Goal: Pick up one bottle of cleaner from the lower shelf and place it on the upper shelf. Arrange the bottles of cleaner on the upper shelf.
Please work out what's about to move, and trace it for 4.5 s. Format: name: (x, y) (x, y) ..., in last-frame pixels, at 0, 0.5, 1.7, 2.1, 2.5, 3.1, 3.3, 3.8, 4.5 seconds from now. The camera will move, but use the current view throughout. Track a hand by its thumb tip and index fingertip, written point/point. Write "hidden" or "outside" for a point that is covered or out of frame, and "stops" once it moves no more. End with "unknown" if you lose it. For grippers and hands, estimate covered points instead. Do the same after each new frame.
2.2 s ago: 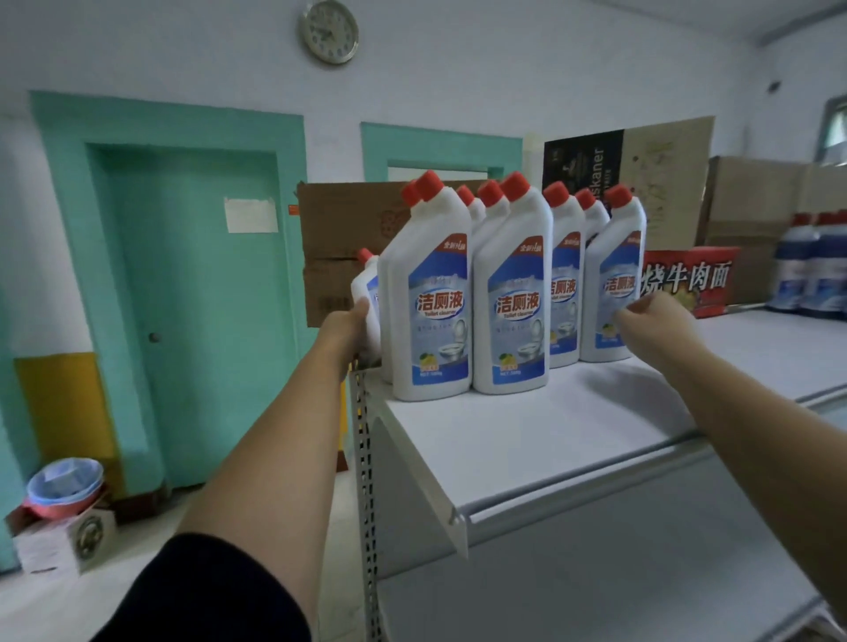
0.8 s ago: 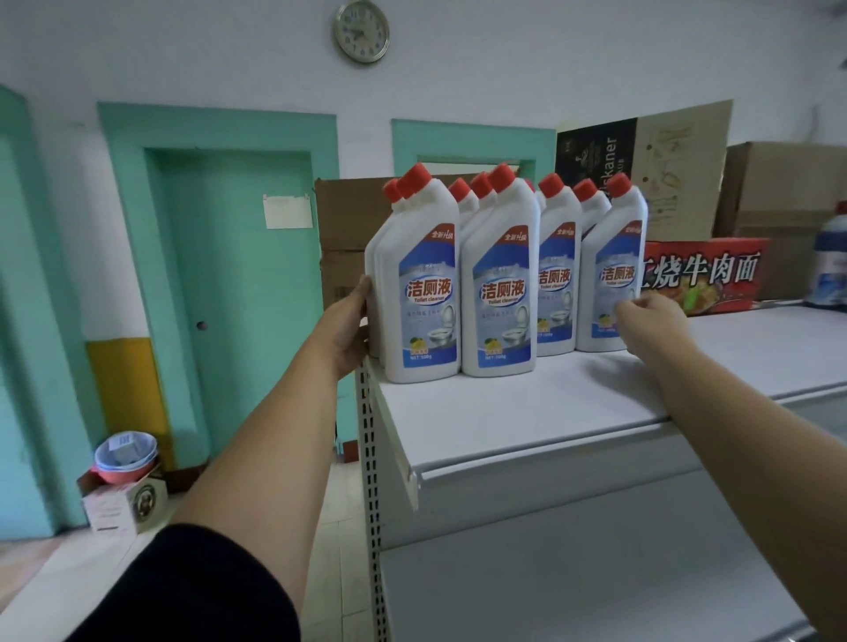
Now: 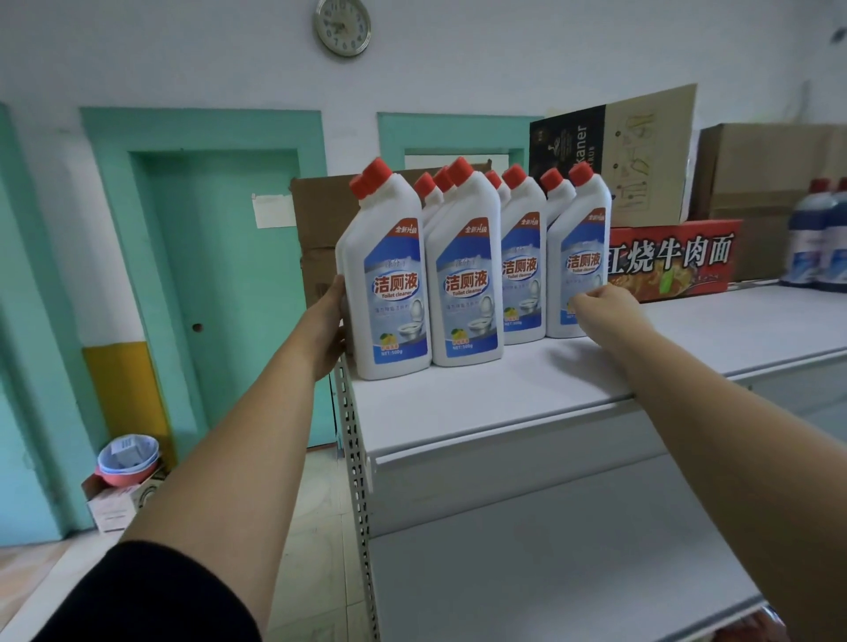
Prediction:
left hand: (353, 271)/(372, 288) (372, 265)/(378, 292) (730, 331)/(654, 327) outside/(823, 311) outside outside outside/(829, 215) outside/(835, 217) outside
right hand: (578, 300)/(574, 303) (572, 311)/(582, 304) outside/(844, 337) outside outside outside outside outside outside

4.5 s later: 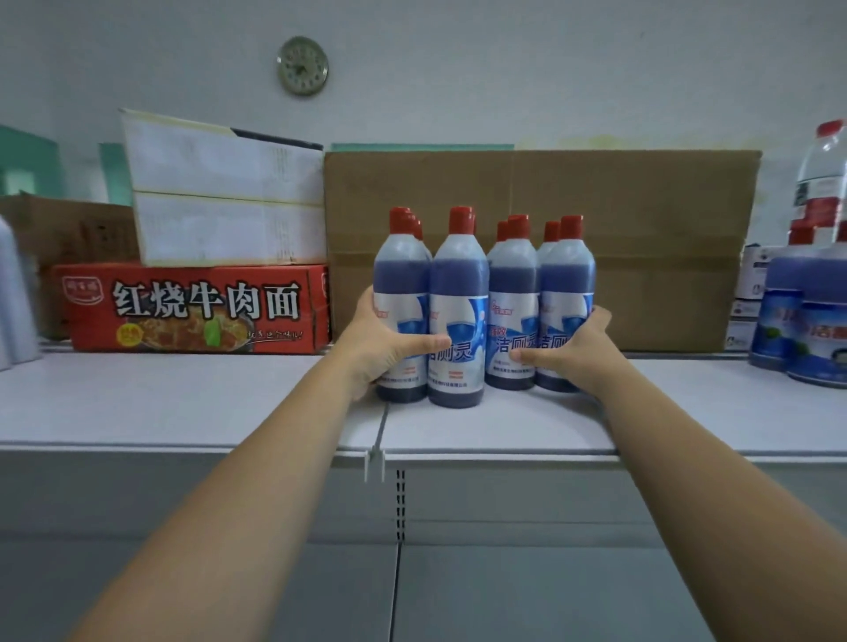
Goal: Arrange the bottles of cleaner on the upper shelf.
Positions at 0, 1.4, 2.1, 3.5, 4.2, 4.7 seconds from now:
dark blue cleaner bottle with white label: (402, 308) (406, 307) (425, 316) hidden hidden hidden
blue cleaner bottle with cartoon label: (839, 306) (839, 306) (839, 306) (830, 307) (807, 304) (795, 304)
left hand: (462, 343)/(406, 289) (454, 339)/(391, 287) (664, 345)/(596, 238) outside/(785, 291) outside/(783, 298) outside/(767, 298)
right hand: (516, 354)/(571, 315) (520, 357)/(573, 316) (706, 389)/(759, 342) outside outside outside

